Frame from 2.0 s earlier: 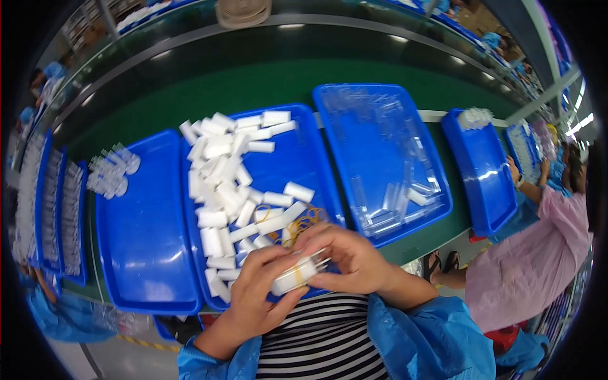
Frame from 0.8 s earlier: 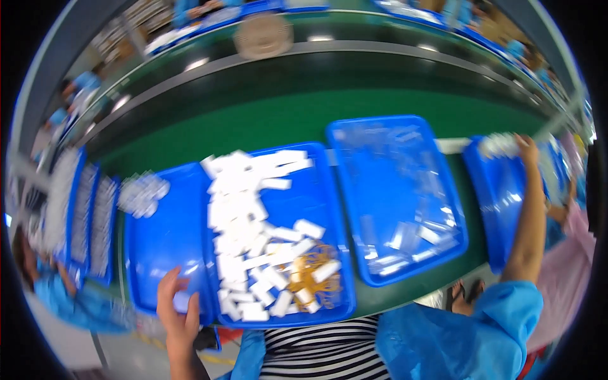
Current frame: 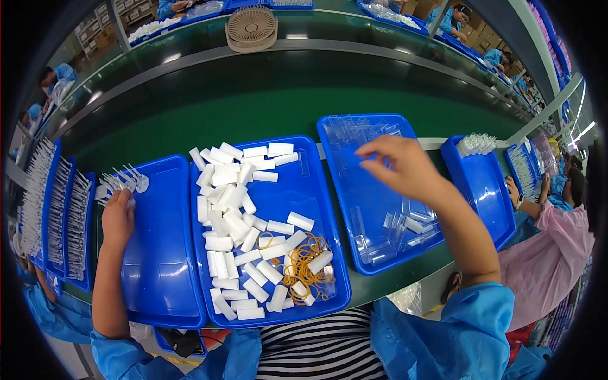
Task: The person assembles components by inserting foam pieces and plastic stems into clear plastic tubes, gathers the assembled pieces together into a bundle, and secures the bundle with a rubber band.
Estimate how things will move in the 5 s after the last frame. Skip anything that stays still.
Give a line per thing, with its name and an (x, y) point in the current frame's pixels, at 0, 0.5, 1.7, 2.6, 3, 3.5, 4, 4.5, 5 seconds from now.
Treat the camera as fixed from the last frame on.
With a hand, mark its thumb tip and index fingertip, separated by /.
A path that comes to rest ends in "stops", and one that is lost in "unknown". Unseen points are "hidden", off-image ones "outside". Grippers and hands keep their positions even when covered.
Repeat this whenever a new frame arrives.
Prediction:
white plastic base with stems: (124, 199) (198, 287) (288, 303) (284, 296) (288, 292) (285, 292) (283, 291) (279, 303) (273, 304)
white foam piece: (280, 149) (282, 150) (312, 251) (304, 244) (298, 268) (290, 280) (291, 276) (289, 294) (283, 294)
left hand: (129, 206)/(127, 197) (201, 299)/(189, 285) (289, 317)/(289, 305) (282, 312)/(281, 295) (284, 304)/(289, 294) (283, 303)/(277, 285) (282, 301)/(278, 285) (280, 312)/(286, 303) (279, 320)/(277, 296)
right hand: (367, 165)/(361, 154) (293, 166)/(290, 160) (314, 232)/(307, 228) (305, 240)/(295, 228) (299, 254)/(280, 240) (291, 265)/(291, 261) (296, 277)/(285, 255) (310, 290)/(296, 254) (367, 140)/(370, 126)

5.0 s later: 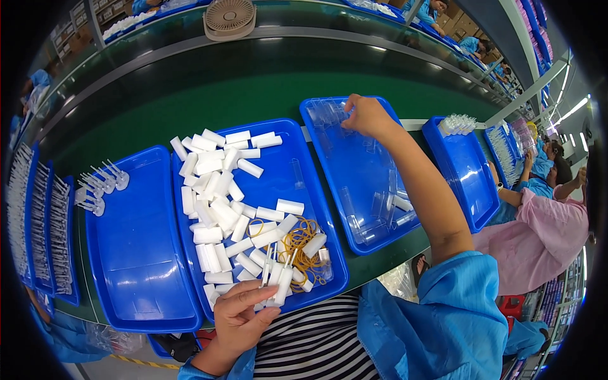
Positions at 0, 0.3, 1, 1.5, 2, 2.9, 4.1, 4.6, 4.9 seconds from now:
white plastic base with stems: (270, 294) (266, 291) (270, 289) (263, 289) (258, 286) stops
white foam piece: (279, 283) (276, 280) (280, 279) (272, 273) (270, 274) (265, 279) (262, 274) stops
clear plastic tube: (346, 115) (353, 136) (306, 217) (300, 245) (290, 250) (285, 236) (275, 241) stops
left hand: (279, 311)/(273, 287) (274, 307)/(268, 283) (281, 305)/(275, 284) (275, 298)/(269, 279) (273, 295)/(260, 264) (269, 293)/(255, 272) (267, 288)/(255, 264) (264, 287)/(252, 262) (269, 287)/(259, 261)
right hand: (346, 122)/(348, 108) (355, 145)/(347, 125) (303, 219)/(291, 188) (292, 261)/(286, 238) (278, 271)/(268, 255) (290, 237)/(271, 203) (284, 241)/(263, 214) (280, 241)/(260, 218) (281, 242)/(262, 221)

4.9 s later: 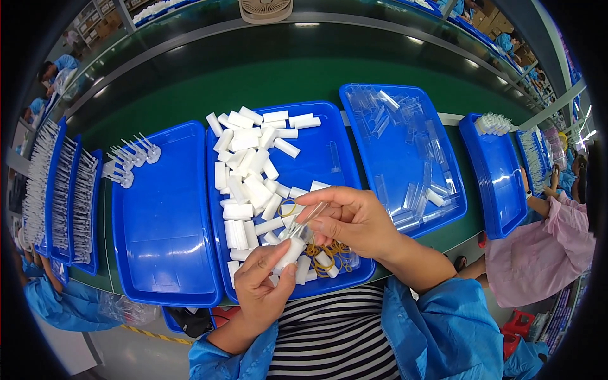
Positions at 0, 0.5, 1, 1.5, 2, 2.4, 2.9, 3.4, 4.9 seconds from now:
white plastic base with stems: (282, 264) (284, 263) (295, 270) (302, 276) (304, 281) (303, 281) (297, 279) (300, 270) (294, 262)
white foam piece: (290, 255) (292, 252) (304, 258) (313, 262) (316, 269) (313, 268) (309, 266) (308, 259) (303, 251)
clear plastic tube: (307, 220) (311, 218) (315, 222) (320, 227) (319, 247) (311, 259) (310, 261) (310, 255) (304, 248)
left hand: (295, 268)/(288, 241) (297, 268)/(289, 239) (308, 279)/(298, 252) (307, 289)/(301, 272) (307, 291)/(303, 277) (307, 290)/(299, 278) (299, 288)/(291, 276) (302, 282)/(293, 270) (296, 274)/(292, 249)
right hand: (314, 223)/(297, 201) (315, 225)/(301, 203) (317, 231)/(319, 204) (325, 235)/(326, 209) (321, 258)/(318, 228) (315, 266)/(309, 236) (316, 269)/(311, 239) (307, 274)/(300, 245) (309, 250)/(295, 228)

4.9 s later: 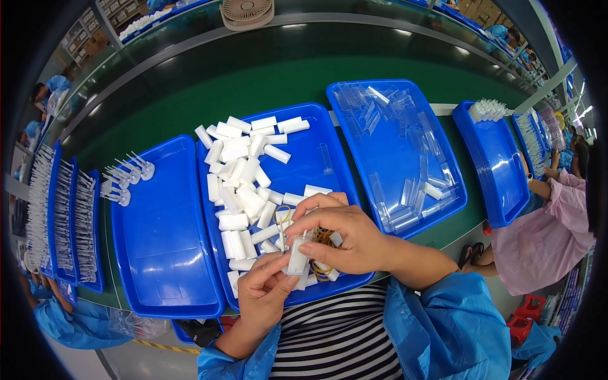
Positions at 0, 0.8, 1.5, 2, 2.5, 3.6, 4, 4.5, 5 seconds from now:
white foam piece: (299, 256) (297, 256) (299, 256) (299, 252) (306, 259) (290, 259) (288, 259) (288, 266) (298, 266)
clear plastic tube: (300, 254) (297, 254) (299, 253) (300, 249) (307, 256) (289, 258) (287, 256) (287, 263) (299, 264)
left hand: (296, 279)/(289, 255) (287, 280)/(292, 272) (294, 278)/(295, 249) (292, 278)/(286, 253) (295, 283)/(284, 269) (278, 267)/(285, 248) (273, 262)/(285, 244) (273, 269)/(287, 240) (282, 278)/(278, 262)
right hand: (304, 256)/(289, 235) (311, 261)/(296, 238) (303, 270)/(290, 231) (306, 248)/(295, 225) (308, 260)/(302, 238) (305, 267)/(295, 216) (306, 256)/(294, 229) (300, 267)/(296, 242) (303, 275)/(301, 254)

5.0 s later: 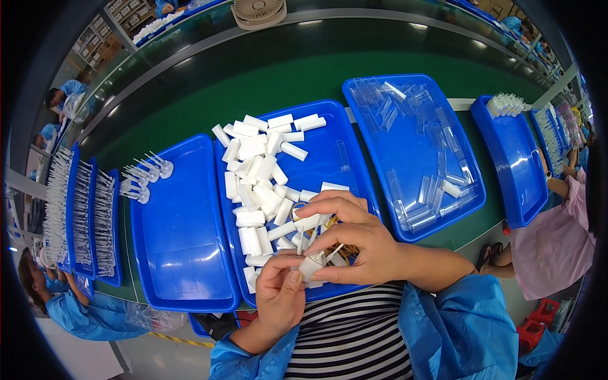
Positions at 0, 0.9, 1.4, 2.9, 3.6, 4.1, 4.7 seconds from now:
white plastic base with stems: (310, 272) (303, 272) (299, 276) (316, 274) (318, 275) (322, 279) (325, 280)
white foam piece: (312, 264) (310, 256) (306, 259) (326, 260) (332, 261) (340, 268) (342, 267)
clear plastic tube: (313, 262) (310, 253) (307, 254) (327, 257) (333, 259) (341, 266) (342, 265)
white foam piece: (313, 124) (313, 124) (324, 155) (325, 225) (323, 241) (329, 250) (329, 250)
left hand: (295, 275)/(292, 259) (309, 288)/(298, 273) (305, 284)/(300, 270) (316, 283)/(317, 271) (320, 282)/(324, 274) (319, 288)/(315, 275) (325, 289)/(323, 281)
right hand: (316, 273)/(314, 253) (327, 137)/(324, 127) (332, 160)/(322, 151) (346, 223)/(324, 209) (336, 237)/(326, 225) (343, 251)/(323, 233) (337, 247)/(321, 233)

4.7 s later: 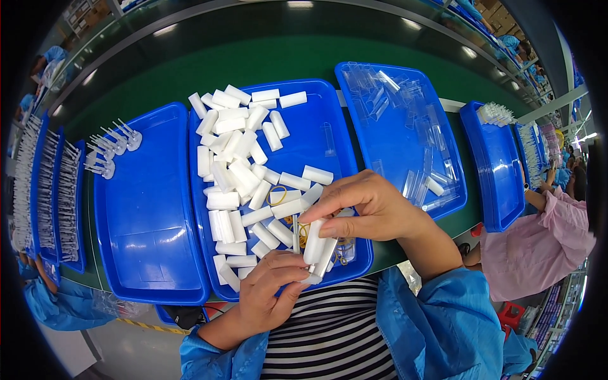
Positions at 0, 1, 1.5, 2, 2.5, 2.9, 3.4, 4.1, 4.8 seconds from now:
white foam piece: (315, 241) (330, 216) (333, 226) (325, 254) (318, 255) (315, 257) (317, 257) (319, 261) (304, 259)
right hand: (323, 237)/(307, 222) (331, 192)/(316, 191) (336, 211)/(323, 203) (339, 254)/(322, 239) (329, 264)/(316, 247) (323, 273)/(311, 255) (331, 267)/(312, 242) (334, 262)/(319, 241) (357, 198)/(351, 175)

